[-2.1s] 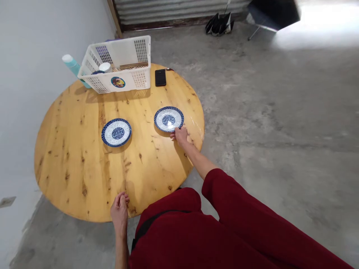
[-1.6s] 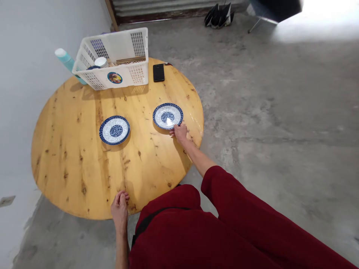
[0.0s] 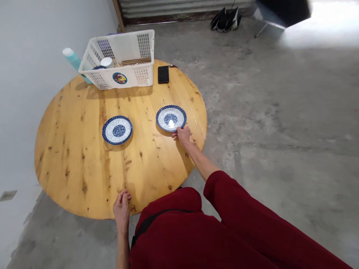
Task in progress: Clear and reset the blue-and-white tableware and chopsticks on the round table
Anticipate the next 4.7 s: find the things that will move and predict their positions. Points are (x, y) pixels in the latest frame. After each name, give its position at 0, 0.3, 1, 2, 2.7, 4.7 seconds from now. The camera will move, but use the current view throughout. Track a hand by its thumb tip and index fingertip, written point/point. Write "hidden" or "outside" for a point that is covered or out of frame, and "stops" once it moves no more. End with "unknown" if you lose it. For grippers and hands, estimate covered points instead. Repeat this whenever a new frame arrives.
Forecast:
left hand: (126, 193)/(127, 192) (126, 193)/(128, 192) (127, 193)/(128, 192) (127, 191)/(129, 192) (102, 187)/(106, 187) (100, 134)/(99, 126)
right hand: (177, 129)/(177, 128) (178, 129)/(177, 128) (177, 130)/(177, 130) (154, 153)/(154, 153) (142, 188)/(144, 185) (127, 139)/(130, 132)

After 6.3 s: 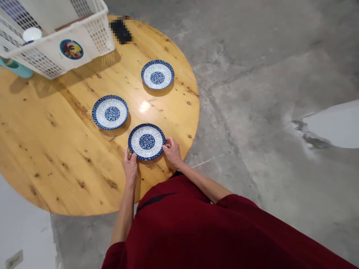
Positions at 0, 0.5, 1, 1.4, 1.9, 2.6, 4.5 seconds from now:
left hand: (137, 151)/(129, 145) (137, 152)/(138, 150) (136, 152)/(137, 152) (135, 151)/(135, 152) (135, 151)/(135, 150) (134, 152)/(135, 152) (128, 162)/(131, 161)
right hand: (163, 146)/(163, 141) (179, 134)/(178, 133) (161, 144)/(160, 145) (161, 143)/(159, 145) (161, 143)/(158, 143) (162, 141)/(160, 144) (126, 116)/(129, 121)

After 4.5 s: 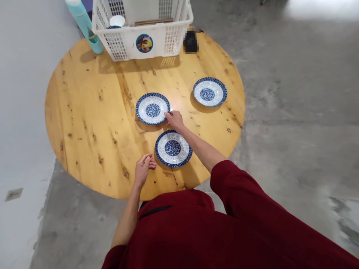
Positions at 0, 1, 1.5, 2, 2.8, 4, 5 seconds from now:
blue-and-white patterned plate: (153, 108) (147, 111) (135, 102) (134, 100) (116, 140) (103, 146) (106, 146)
left hand: (151, 156)/(152, 156) (147, 158)/(150, 158) (92, 158)/(100, 157) (89, 160)/(96, 159) (89, 147)/(100, 149) (84, 147)/(81, 154) (79, 151)/(87, 152)
right hand: (165, 114)/(165, 118) (158, 120)/(156, 123) (139, 113)/(140, 111) (138, 112)/(139, 112) (126, 149)/(123, 155) (111, 156)/(110, 162) (112, 166)/(113, 169)

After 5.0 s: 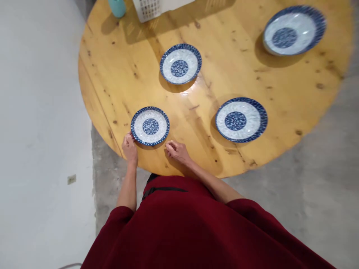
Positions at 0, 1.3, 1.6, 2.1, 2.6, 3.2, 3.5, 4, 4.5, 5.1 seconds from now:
left hand: (128, 135)/(134, 135) (94, 159)/(100, 156) (100, 154)/(107, 152) (109, 135)/(116, 134) (123, 122)/(129, 120) (131, 118)/(128, 119) stops
right hand: (166, 146)/(166, 150) (162, 149)/(160, 146) (162, 146)/(160, 145) (164, 143)/(161, 146) (167, 140)/(165, 141) (151, 139)/(149, 142) (149, 139)/(149, 141) (149, 139)/(146, 142) stops

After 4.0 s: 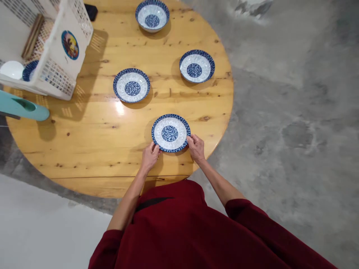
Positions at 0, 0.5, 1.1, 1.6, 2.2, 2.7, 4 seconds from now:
blue-and-white patterned plate: (132, 85) (132, 85) (132, 85) (132, 85) (132, 85) (132, 85) (100, 145)
left hand: (159, 146)/(159, 149) (159, 145)/(158, 148) (160, 145)/(158, 148) (157, 143)/(158, 147) (157, 146)/(158, 152) (148, 155)/(151, 156) (89, 163)/(94, 168)
right hand: (188, 138)/(188, 143) (187, 137)/(190, 143) (188, 136)/(190, 144) (210, 128)/(203, 130) (186, 136)/(189, 143) (168, 104)/(167, 107) (107, 151)/(108, 150)

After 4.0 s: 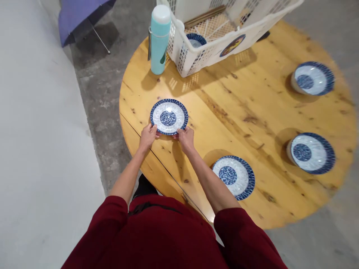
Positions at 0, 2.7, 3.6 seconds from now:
blue-and-white patterned plate: (169, 117) (165, 111) (167, 108)
right hand: (176, 128)/(177, 128) (175, 127)/(171, 129) (174, 153)/(170, 148)

